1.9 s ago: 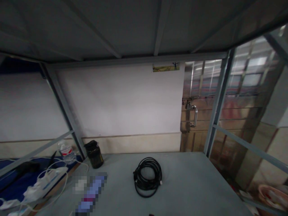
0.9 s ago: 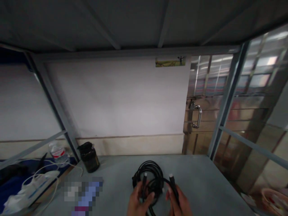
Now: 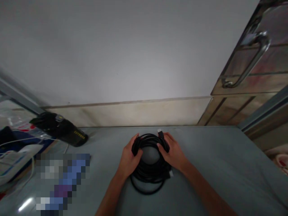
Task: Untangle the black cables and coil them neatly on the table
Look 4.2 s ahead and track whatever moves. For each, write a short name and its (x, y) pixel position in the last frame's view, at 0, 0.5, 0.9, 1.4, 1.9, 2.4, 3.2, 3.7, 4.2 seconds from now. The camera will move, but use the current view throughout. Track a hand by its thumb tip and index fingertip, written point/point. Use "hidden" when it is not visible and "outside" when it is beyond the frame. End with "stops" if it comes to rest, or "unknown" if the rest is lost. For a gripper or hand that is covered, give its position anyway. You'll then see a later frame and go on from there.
long black coiled cable: (150, 169) (150, 169) (150, 169) (150, 169) (154, 168) (154, 164) (157, 164) (157, 161) (166, 162)
short thin black cable: (150, 150) (149, 152) (149, 153) (151, 154) (152, 154) (152, 153) (156, 154) (155, 152) (164, 157)
left hand: (141, 148)/(140, 134) (144, 148)/(142, 138) (146, 151)/(142, 137) (143, 159)/(145, 139) (167, 186)/(159, 173) (168, 192)/(161, 173) (152, 154)/(149, 150) (148, 150)/(144, 139) (150, 145)/(150, 140)
right hand: (159, 144)/(157, 136) (160, 143)/(158, 131) (160, 144)/(156, 135) (160, 146)/(158, 134) (163, 148)/(156, 136) (164, 148)/(158, 138) (163, 146)/(160, 139) (160, 145)/(158, 143) (173, 133)/(173, 136)

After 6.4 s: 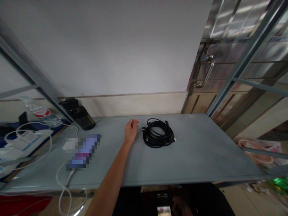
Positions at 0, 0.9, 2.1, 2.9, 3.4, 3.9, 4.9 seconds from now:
long black coiled cable: (158, 134) (158, 132) (160, 131) (180, 133) stops
short thin black cable: (157, 129) (157, 127) (159, 127) (180, 129) (186, 125) (192, 106) (172, 63)
left hand: (137, 119)/(139, 124) (146, 123)/(146, 128) (144, 121)/(144, 125) (145, 123)/(144, 128) (145, 124)/(144, 129) (146, 124)/(144, 129) (149, 126)/(149, 130)

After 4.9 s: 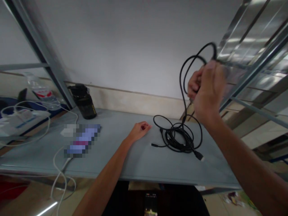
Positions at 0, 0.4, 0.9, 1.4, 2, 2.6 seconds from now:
short thin black cable: (194, 75) (154, 129) (154, 134) (151, 131) (152, 133) (152, 134)
left hand: (152, 126)/(150, 129) (149, 127)/(149, 127) (151, 126)/(150, 126) (145, 119)/(146, 120) (148, 120)/(149, 122) (148, 120)/(149, 121)
right hand: (209, 57)/(200, 78) (152, 133)/(153, 137) (161, 151)/(161, 137) (179, 138)/(179, 139) (166, 129)/(164, 128) (174, 120)/(175, 123)

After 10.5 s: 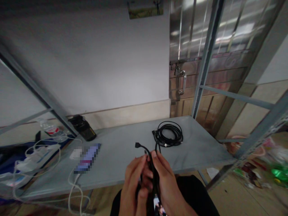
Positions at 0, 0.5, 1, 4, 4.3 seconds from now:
short thin black cable: (151, 168) (136, 134) (137, 136) (136, 129) (135, 132)
left hand: (141, 183)/(142, 159) (128, 126)/(132, 130) (131, 126)/(132, 132) (126, 129)/(129, 131) (125, 128)/(127, 132)
right hand: (152, 157)/(146, 160) (139, 118)/(139, 125) (138, 127)/(141, 127) unknown

